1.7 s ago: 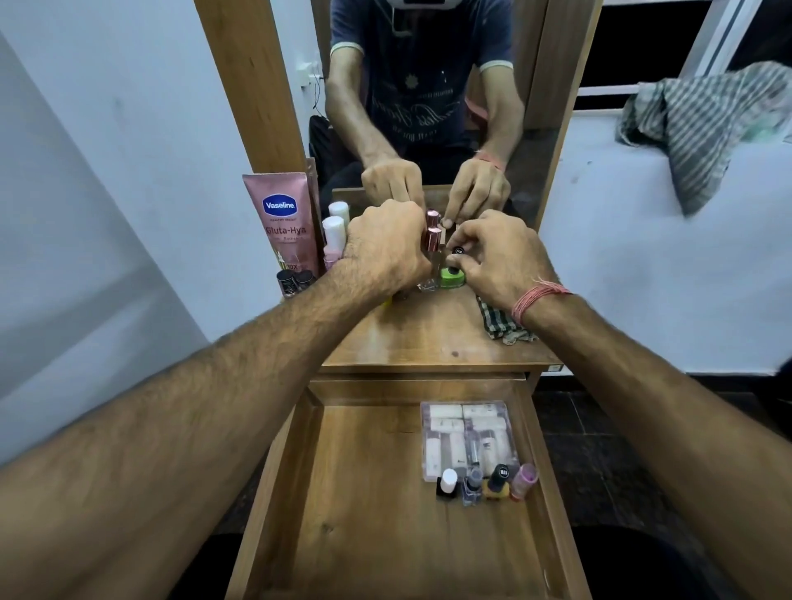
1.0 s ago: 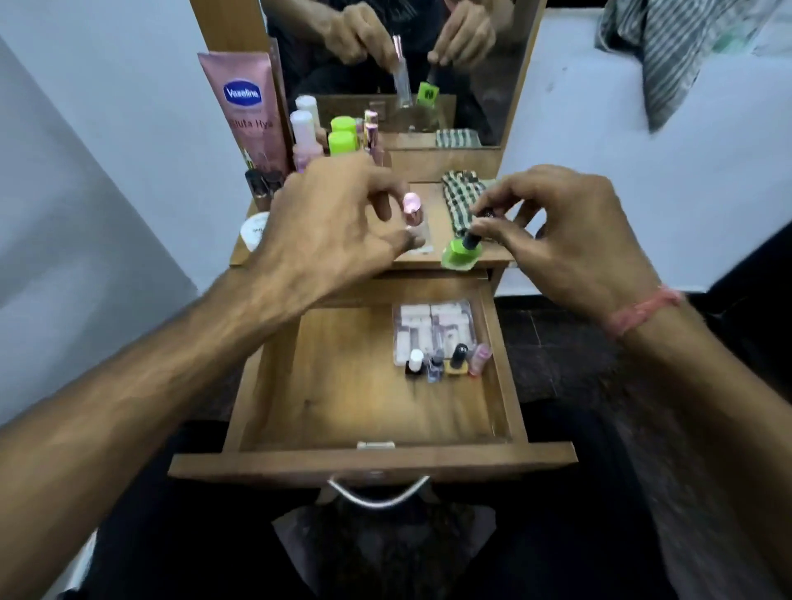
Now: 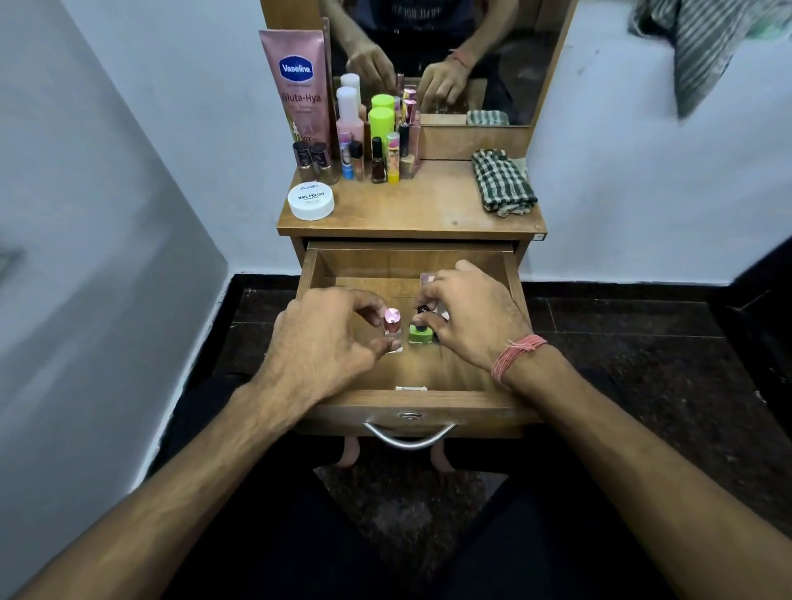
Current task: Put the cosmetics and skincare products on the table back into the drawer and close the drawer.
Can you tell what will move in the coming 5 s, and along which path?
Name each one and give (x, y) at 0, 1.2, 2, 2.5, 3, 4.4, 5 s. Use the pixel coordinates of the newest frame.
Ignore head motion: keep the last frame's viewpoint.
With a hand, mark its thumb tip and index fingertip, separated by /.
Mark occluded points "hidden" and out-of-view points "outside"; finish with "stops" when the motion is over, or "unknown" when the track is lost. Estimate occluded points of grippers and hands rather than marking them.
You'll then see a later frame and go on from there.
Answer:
clear bottle with metallic pink cap: (392, 330) (512, 373) stops
dark brown nail polish: (377, 162) (377, 162) (377, 162) (377, 162) (379, 165) (469, 330) (477, 331)
yellow and pink lip balm tube: (394, 158) (394, 158) (394, 158) (394, 158) (398, 163) (505, 338) (505, 339)
left hand: (404, 336)/(386, 316) (509, 386)/(502, 372) (425, 243)/(436, 237) (363, 134)/(360, 109) (376, 146)/(374, 128) (488, 340)/(489, 319) (494, 337)/(494, 315)
right hand: (412, 313)/(420, 304) (545, 360)/(508, 343) (487, 270)/(458, 232) (399, 137)/(392, 106) (409, 150)/(397, 138) (503, 334)/(512, 326) (518, 323)/(506, 315)

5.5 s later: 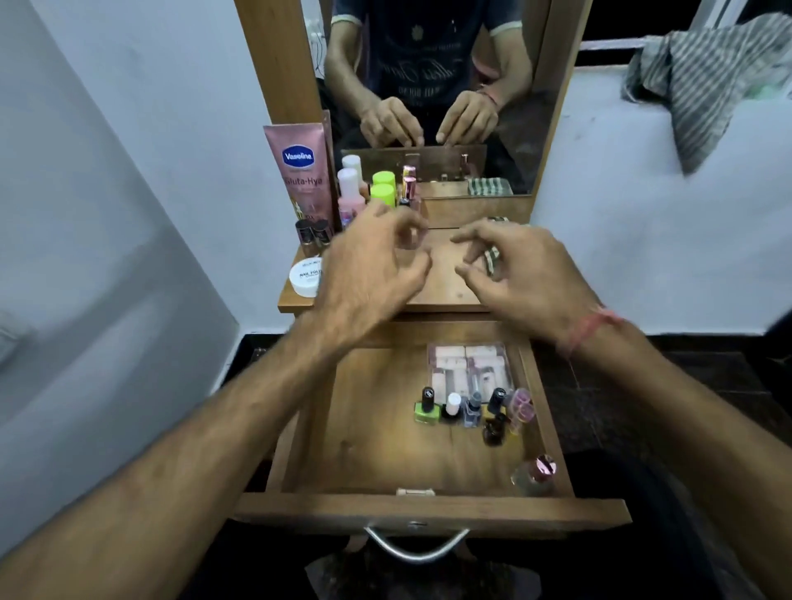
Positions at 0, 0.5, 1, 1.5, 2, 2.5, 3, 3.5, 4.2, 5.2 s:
beige nail polish with black cap: (408, 230) (409, 230) (392, 251) (423, 366) (437, 430) (445, 427) stops
pink glass bottle with metallic cap: (410, 195) (415, 203) (413, 227) (490, 352) (474, 422) (476, 420) (478, 420) stops
brown bottle with wide black cap: (324, 235) hidden hidden hidden hidden hidden hidden hidden (321, 235) (469, 418)
slim tan tube with black cap: (358, 235) (358, 235) (358, 235) (358, 235) (358, 235) (358, 235) (358, 235) (358, 235) (359, 234) (534, 421)
left hand: (431, 242)/(425, 220) (404, 202)/(402, 188) (390, 231)/(384, 221) (419, 345)/(412, 332) (443, 426)/(438, 400) (451, 425)/(444, 397) (451, 416)/(446, 389) (342, 262)/(350, 260) (330, 230)/(316, 211) (475, 442)/(473, 383)
right hand: (461, 263)/(452, 238) (421, 219)/(406, 172) (412, 232)/(416, 189) (491, 367)/(491, 342) (471, 433)/(468, 399) (472, 425)/(477, 400) (471, 427)/(477, 392) (415, 291)/(413, 277) (351, 227)/(360, 217) (535, 428)/(539, 410)

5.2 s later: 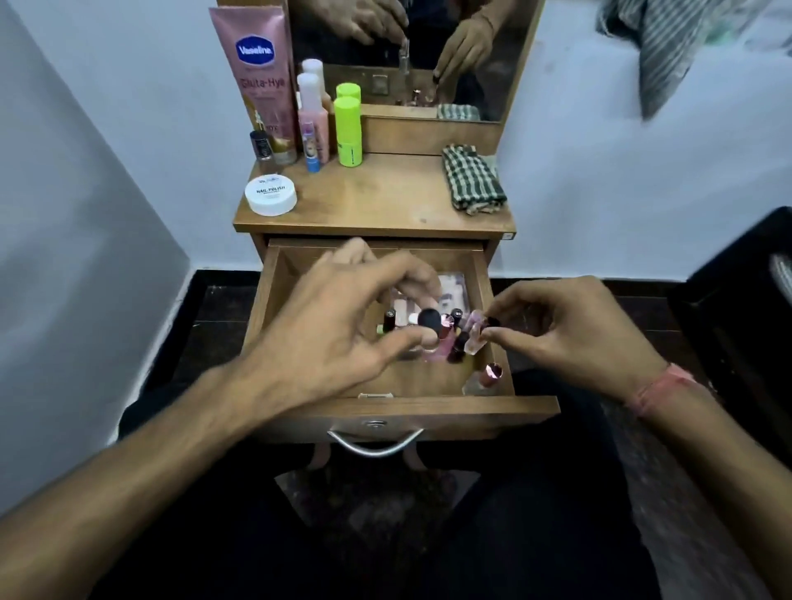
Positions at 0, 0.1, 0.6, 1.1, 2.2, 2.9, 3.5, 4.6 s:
brown bottle with wide black cap: (428, 327) (439, 342) (452, 357) (459, 363) (448, 359) stops
slim tan tube with black cap: (486, 332) (481, 341) (474, 356) hidden (471, 351) stops
brown bottle with wide black cap: (264, 151) (264, 151) (264, 151) (264, 151) hidden (258, 147) (372, 288) (414, 360)
blue lip balm tube: (311, 147) (311, 147) (311, 147) (311, 147) (311, 147) (311, 155) (428, 335) (433, 360)
left hand: (433, 343)/(433, 290) (444, 358)/(447, 308) (454, 373)/(454, 340) (456, 371)/(453, 343) (261, 128)/(262, 119) (276, 144)/(257, 125) (379, 302)/(378, 253) (407, 365)/(416, 345)
right hand: (487, 337)/(491, 320) (477, 345)/(480, 326) (467, 349)/(471, 336) (470, 351)/(472, 339) (331, 167)/(322, 138) (301, 138)/(312, 128) (435, 335)/(440, 320) (435, 357)/(430, 355)

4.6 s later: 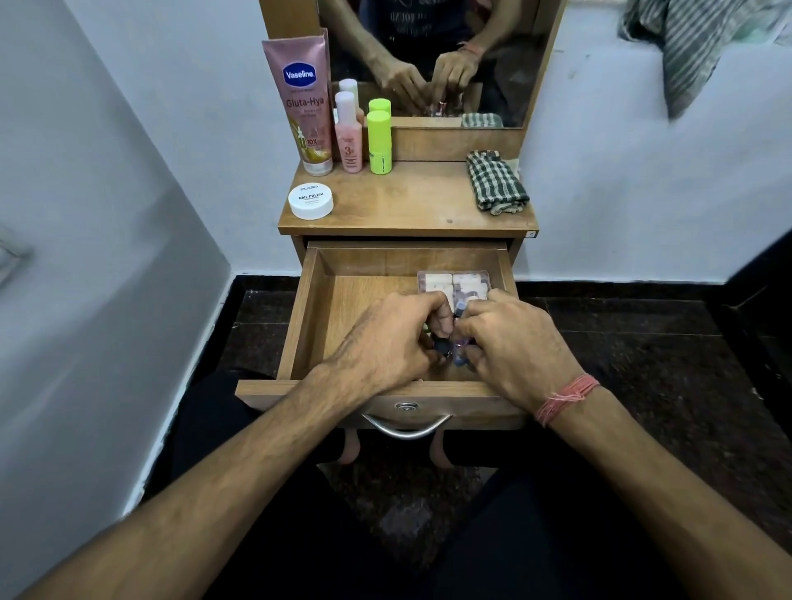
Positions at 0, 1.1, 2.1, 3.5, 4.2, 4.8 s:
lime green bottle: (380, 142) (380, 142) (485, 321) (483, 366) (476, 364) (476, 364)
pink bottle with white cap: (349, 132) (349, 132) (349, 132) (349, 132) (349, 132) (373, 138)
left hand: (435, 353)/(444, 334) (380, 187)/(372, 143) (430, 294)/(467, 320) (455, 342)/(448, 378) (343, 143)/(356, 129) (346, 150)/(350, 128)
right hand: (462, 346)/(457, 344) (393, 137)/(376, 91) (487, 330)/(479, 292) (484, 375)/(472, 348) (384, 160)/(364, 94) (365, 110)/(374, 90)

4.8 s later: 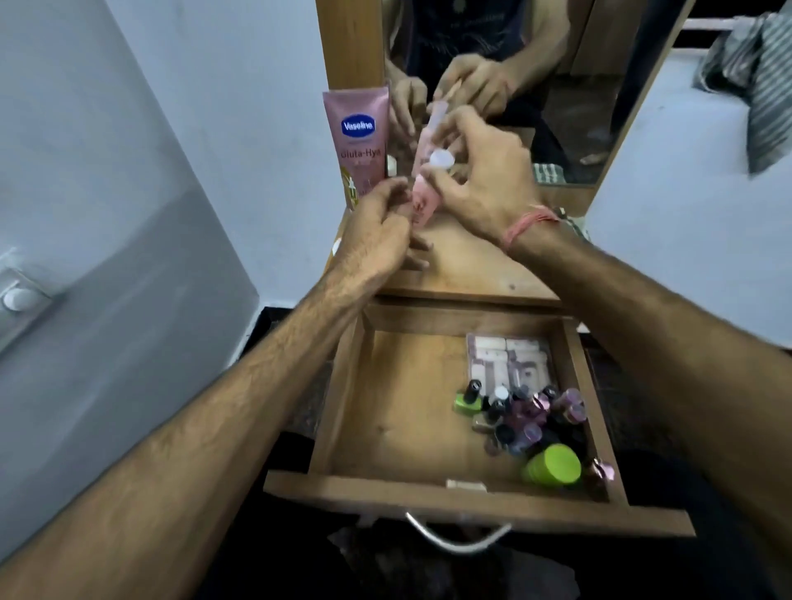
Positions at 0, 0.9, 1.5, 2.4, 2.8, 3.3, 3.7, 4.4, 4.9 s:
pink bottle with white cap: (429, 189) (469, 452) (469, 462) stops
round white jar: (335, 247) (335, 247) (335, 247) (354, 250) (385, 369) (371, 443) stops
pink Vaseline tube: (360, 148) (360, 148) (360, 148) (360, 148) (360, 148) (360, 148) (360, 148) (360, 148) (377, 175)
left hand: (401, 203)/(405, 178) (433, 446)/(435, 432) (435, 458)/(435, 447) (345, 249)/(334, 242) (344, 366)/(363, 363) (337, 413)/(340, 420) (343, 404)/(345, 406) (346, 192)/(311, 173) (376, 216)/(370, 214)
right hand: (427, 162)/(438, 141) (501, 457)/(494, 436) (489, 446)/(485, 423) (366, 254)/(373, 227) (398, 368)/(402, 349) (377, 439)/(375, 422) (370, 433)/(367, 410) (374, 228)/(391, 179) (369, 239)/(382, 208)

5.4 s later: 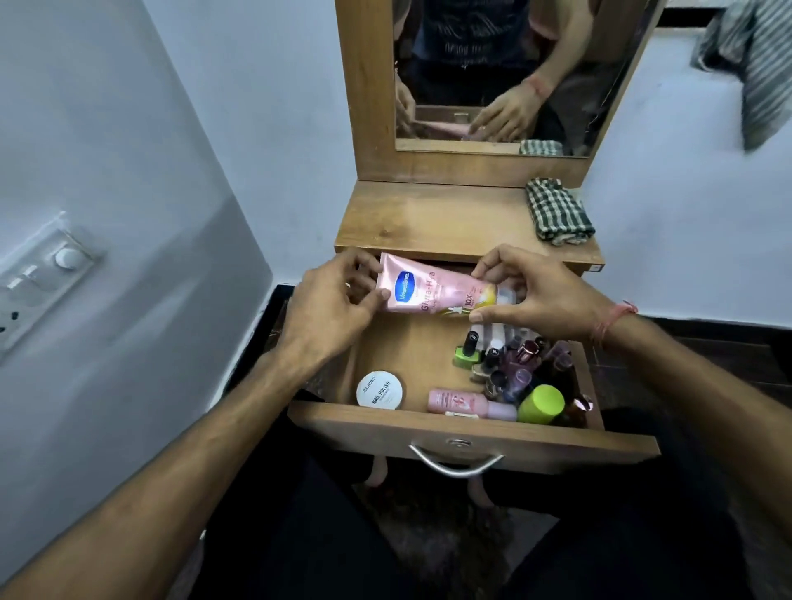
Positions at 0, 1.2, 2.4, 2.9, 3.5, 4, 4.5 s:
pink Vaseline tube: (439, 289) (429, 313) (428, 296) hidden hidden hidden hidden
wooden drawer with metal handle: (460, 369) (460, 369) (460, 369) (462, 312) (460, 295) (458, 291) (456, 285)
left hand: (386, 290)/(377, 271) (395, 321)/(394, 298) (442, 399)/(425, 376) (448, 317)/(415, 238) (435, 283)/(398, 224) (417, 295)/(397, 226) (402, 290)/(393, 228)
right hand: (472, 320)/(478, 279) (520, 250)/(523, 242) (540, 245)/(544, 219) (514, 278)/(535, 231) (510, 318)/(541, 229) (510, 301)/(548, 232) (514, 288)/(547, 239)

